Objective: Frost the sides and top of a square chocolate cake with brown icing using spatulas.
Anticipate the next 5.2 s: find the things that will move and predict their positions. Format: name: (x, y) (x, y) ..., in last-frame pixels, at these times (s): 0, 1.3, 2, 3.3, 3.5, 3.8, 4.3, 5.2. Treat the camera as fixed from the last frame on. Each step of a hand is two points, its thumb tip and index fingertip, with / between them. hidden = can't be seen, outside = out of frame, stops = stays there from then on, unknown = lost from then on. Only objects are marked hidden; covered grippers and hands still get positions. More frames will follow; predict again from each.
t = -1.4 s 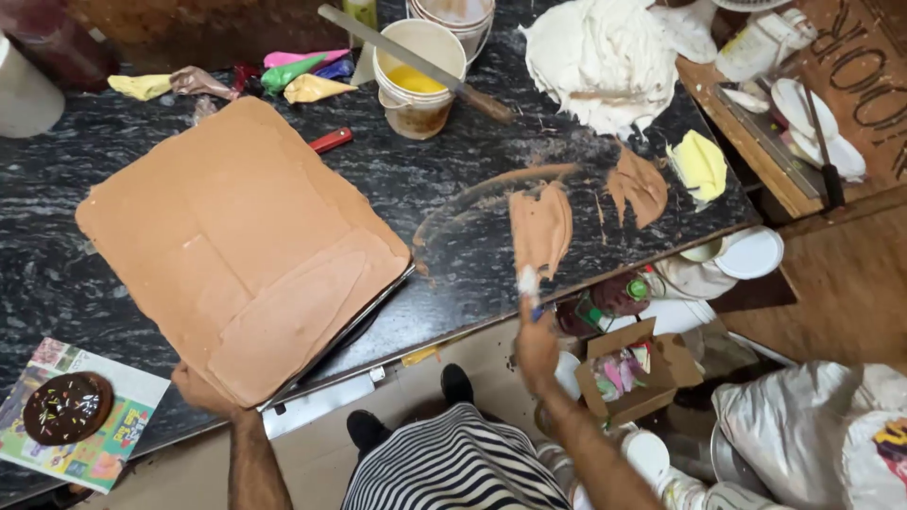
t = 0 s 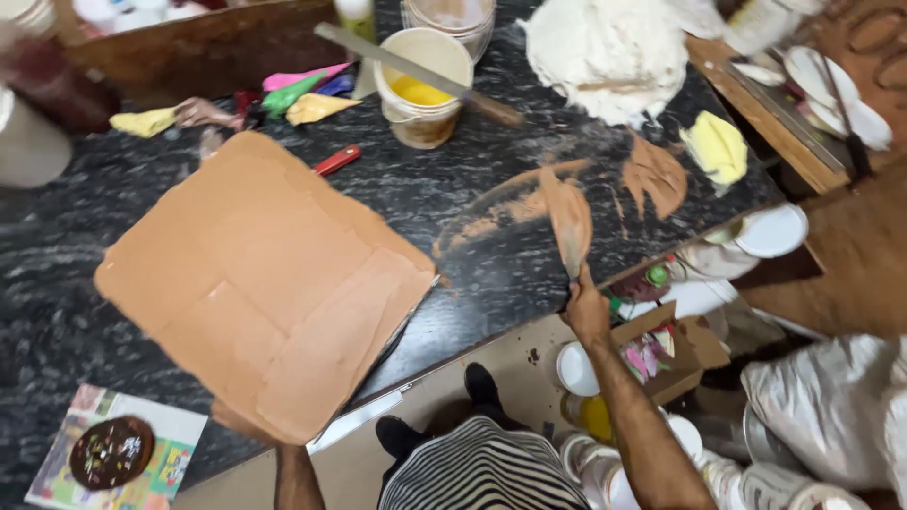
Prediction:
square chocolate cake on a board: (265, 283) (272, 282) (284, 317) (307, 259) (311, 259) (308, 256) (296, 260) (298, 257)
blue-handled icing spatula: (570, 255) (524, 303) (639, 258) (59, 306) (3, 341) (75, 380) (28, 358) (29, 227)
left hand: (248, 323)/(237, 326) (366, 450)/(327, 426) (339, 457)/(298, 431) (333, 416)/(344, 411) (338, 417)/(350, 408) (333, 419)/(347, 405) (318, 424)/(337, 410) (293, 437)/(278, 418)
right hand: (562, 286)/(572, 261) (542, 343)/(536, 335) (668, 283)/(652, 262) (63, 315)/(75, 305) (4, 349)/(34, 339) (77, 394)/(110, 379) outside/(45, 349) (102, 236)/(36, 249)

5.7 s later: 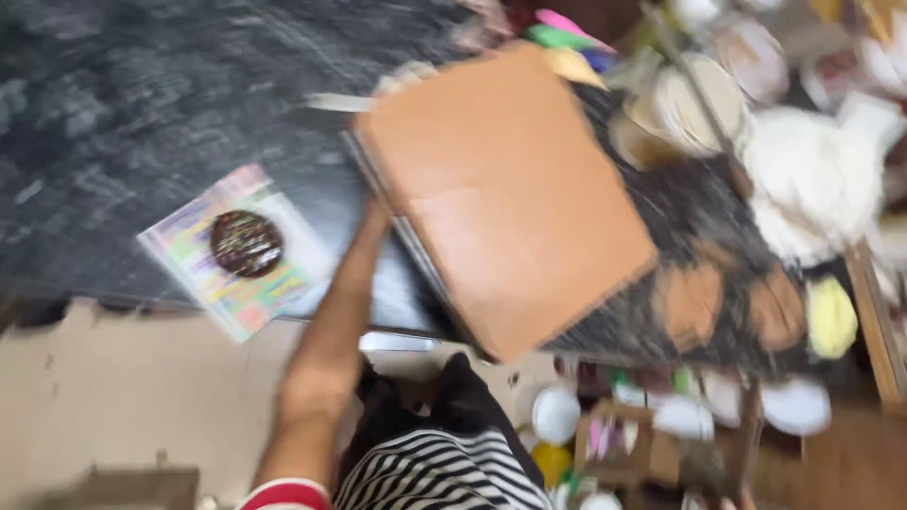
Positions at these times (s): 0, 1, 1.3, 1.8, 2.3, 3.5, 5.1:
square chocolate cake on a board: (503, 198) (552, 238) (539, 248) (523, 236) (475, 214) (483, 208) (498, 209)
blue-handled icing spatula: (609, 237) (676, 382) (735, 391) (723, 415) (565, 228) (380, 301) (709, 392)
crumpled beige cloth: (405, 76) hidden hidden hidden (375, 116) stops
left hand: (386, 171)/(395, 181) (437, 383)/(460, 367) (435, 371)/(443, 356) (444, 369)/(458, 352) (440, 359)/(449, 358) (435, 366)/(451, 356) (415, 356)/(418, 351)
right hand: (706, 469)/(708, 445) (677, 408)/(684, 395) (736, 416)/(739, 391) (737, 424)/(715, 394) (616, 239)/(566, 203) (384, 305)/(371, 286) (721, 435)/(718, 405)

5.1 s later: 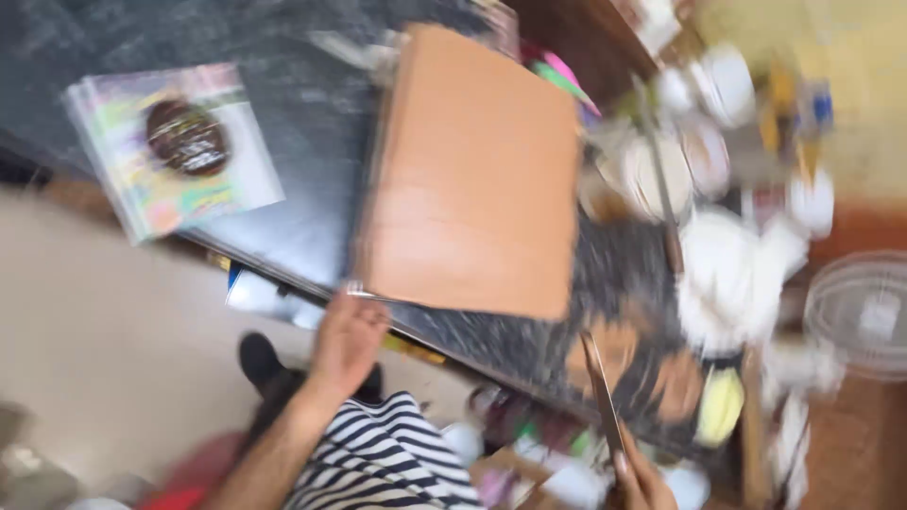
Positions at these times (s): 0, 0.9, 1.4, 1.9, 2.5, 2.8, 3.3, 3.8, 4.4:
square chocolate cake on a board: (472, 177) (454, 192) (410, 187) (377, 174) (364, 179) (360, 189) (358, 205) (421, 200) (382, 221)
blue-handled icing spatula: (609, 418) (597, 435) (467, 187) (392, 247) (412, 269) (316, 205) (405, 283) (596, 370) (334, 205)
left hand: (348, 297)/(353, 293) (326, 291)/(345, 285) (361, 303)/(375, 303) (350, 297)/(373, 297) (340, 285)/(363, 284) (335, 273)/(355, 272) (307, 228)/(343, 237) (302, 223)/(322, 227) (301, 198)/(332, 203)
right hand: (610, 460)/(614, 432) (604, 447)/(603, 419) (508, 213)/(466, 182) (420, 232)/(385, 230) (444, 275)/(408, 260) (333, 210)/(309, 199) (432, 278)/(393, 274) (642, 388)/(595, 365) (368, 214)/(320, 205)

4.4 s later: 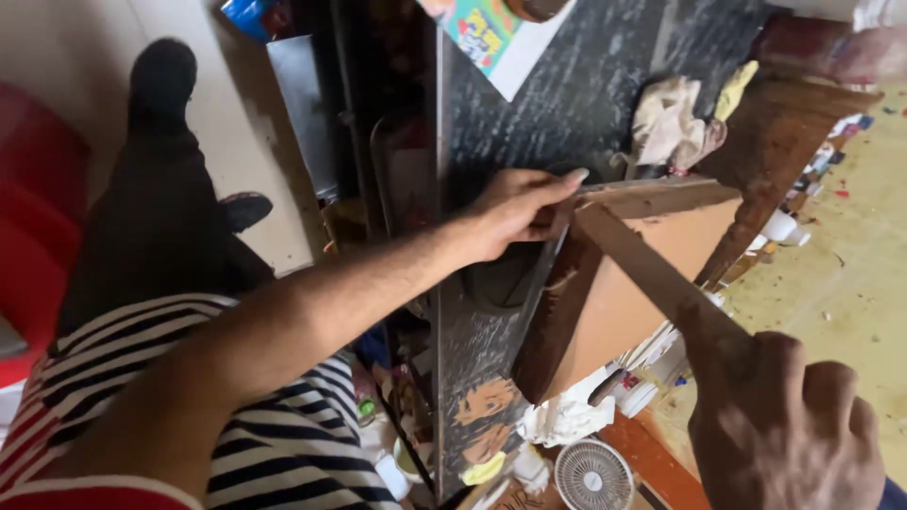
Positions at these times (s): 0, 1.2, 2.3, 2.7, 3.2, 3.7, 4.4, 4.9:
square chocolate cake on a board: (616, 283) (634, 299) (607, 240) (594, 260) (581, 277) (593, 242) (595, 277) (625, 285)
blue-handled icing spatula: (701, 315) (602, 481) (437, 443) (435, 387) (438, 398) (423, 415) (438, 471) (750, 387)
left hand: (577, 179)/(574, 200) (586, 175)/(580, 184) (490, 247)/(496, 264) (489, 234)/(489, 243) (476, 236)/(482, 240) (482, 250)/(489, 246) (478, 267)/(482, 263) (500, 271)/(507, 280)
right hand: (736, 371)/(694, 302) outside/(576, 494) (421, 447)/(431, 443) (421, 403)/(436, 393) (413, 398)/(437, 404) (408, 437)/(421, 420) (438, 485)/(444, 463) (764, 438)/(773, 400)

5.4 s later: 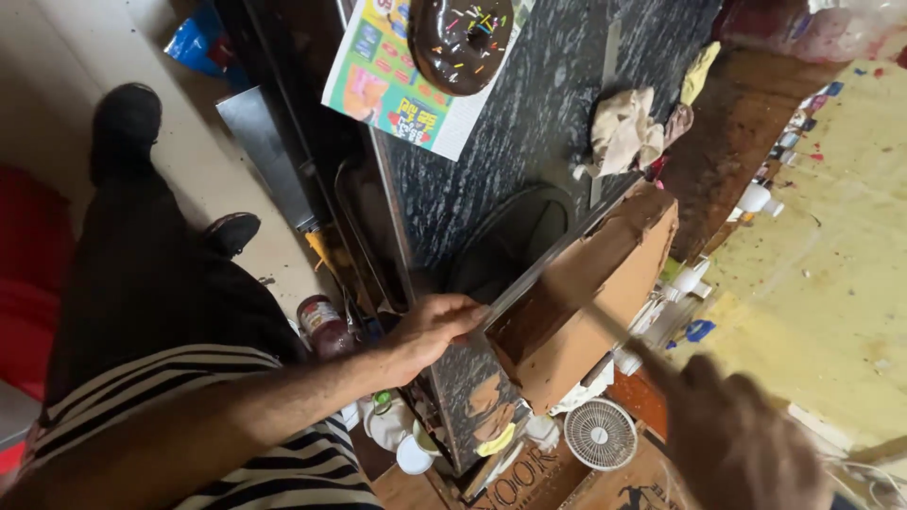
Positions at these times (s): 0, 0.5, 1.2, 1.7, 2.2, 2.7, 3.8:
square chocolate cake on a board: (588, 295) (584, 293) (585, 294) (591, 297) (588, 305) (559, 241) (602, 305)
blue-handled icing spatula: (645, 354) (731, 278) (712, 300) (568, 450) (492, 435) (461, 428) (547, 492)
left hand: (481, 318)/(487, 324) (474, 329)/(479, 339) (478, 329)/(482, 338) (479, 324)/(484, 331) (455, 290)/(460, 293) (443, 271)/(457, 283) (459, 292)/(465, 304)
right hand: (695, 396)/(651, 345) (735, 295)/(707, 267) (704, 309)/(699, 297) (617, 494)/(579, 445) unknown

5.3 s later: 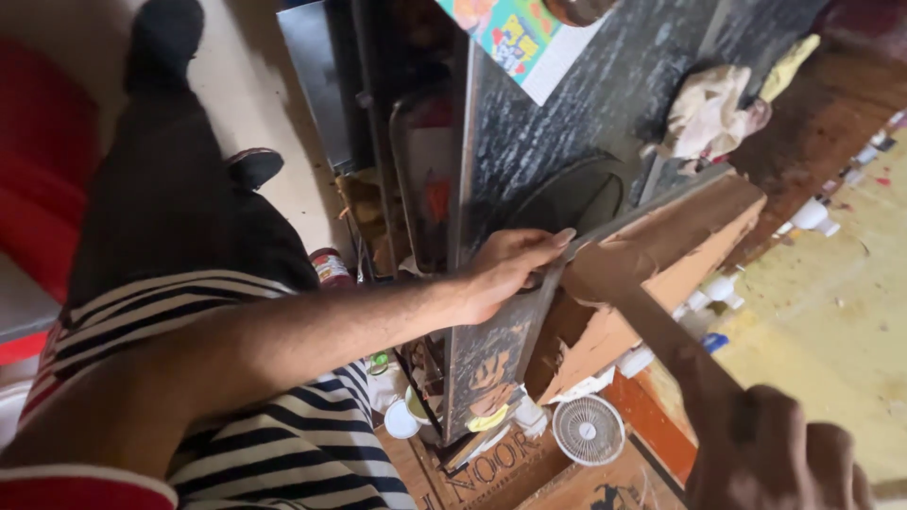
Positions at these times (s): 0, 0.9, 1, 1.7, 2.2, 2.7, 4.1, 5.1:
square chocolate cake on a board: (638, 276) (641, 316) (626, 308) (615, 293) (623, 251) (625, 275) (599, 264) (656, 283)
blue-handled icing spatula: (694, 368) (577, 484) (558, 481) (484, 444) (478, 384) (481, 407) (443, 412) (830, 298)
left hand: (566, 238)/(568, 256) (612, 184)/(605, 197) (617, 179)/(612, 187) (519, 338)/(517, 333) (484, 313)/(493, 307) (500, 298)/(508, 285) (516, 300)/(516, 291) (515, 319)/(511, 327)
right hand: (744, 409)/(700, 348) outside/(578, 467) outside/(576, 476) (463, 452)/(478, 446) (465, 395)/(475, 392) (472, 412)/(477, 400) (439, 428)/(444, 412) (831, 322)/(798, 274)

